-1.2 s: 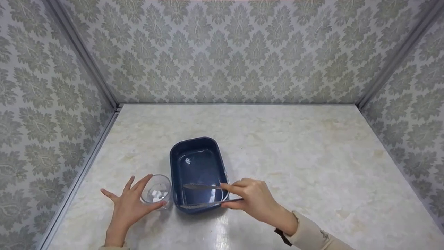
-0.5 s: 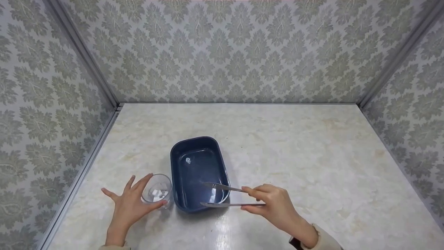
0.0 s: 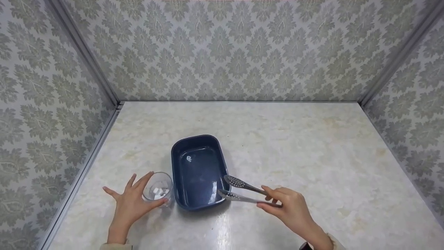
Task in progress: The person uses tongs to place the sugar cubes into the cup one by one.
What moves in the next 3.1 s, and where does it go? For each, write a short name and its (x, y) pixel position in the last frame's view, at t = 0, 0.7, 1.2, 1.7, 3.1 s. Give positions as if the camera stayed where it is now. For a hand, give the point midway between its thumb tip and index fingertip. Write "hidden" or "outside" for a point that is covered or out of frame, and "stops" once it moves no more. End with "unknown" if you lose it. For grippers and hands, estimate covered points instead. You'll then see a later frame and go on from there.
metal tongs: (252, 194) (267, 193) (263, 190) (256, 188) (247, 189)
right hand: (255, 196) (270, 197) (264, 191) (256, 187) (248, 192)

